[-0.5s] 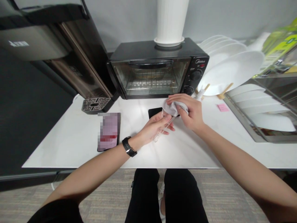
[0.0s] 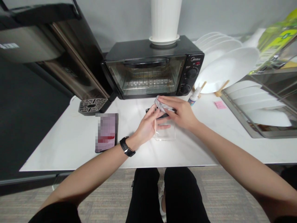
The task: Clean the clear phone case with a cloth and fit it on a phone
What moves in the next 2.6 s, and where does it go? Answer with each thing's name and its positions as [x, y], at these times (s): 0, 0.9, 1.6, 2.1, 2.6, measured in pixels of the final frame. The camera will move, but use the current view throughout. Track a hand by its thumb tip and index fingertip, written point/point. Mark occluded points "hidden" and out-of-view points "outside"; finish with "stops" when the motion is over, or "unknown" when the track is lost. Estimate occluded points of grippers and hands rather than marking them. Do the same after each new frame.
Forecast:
clear phone case: [165, 122] [153, 116] [154, 115] [155, 115] [151, 118]
light gray cleaning cloth: [162, 105] [153, 123] [159, 108] [153, 116] [150, 126]
left hand: [158, 112]/[162, 104] [144, 105]/[150, 96] unknown
right hand: [167, 111]/[160, 100] [156, 137]/[149, 113] [157, 126]/[158, 99] [155, 136]/[150, 110] [154, 139]/[146, 117]

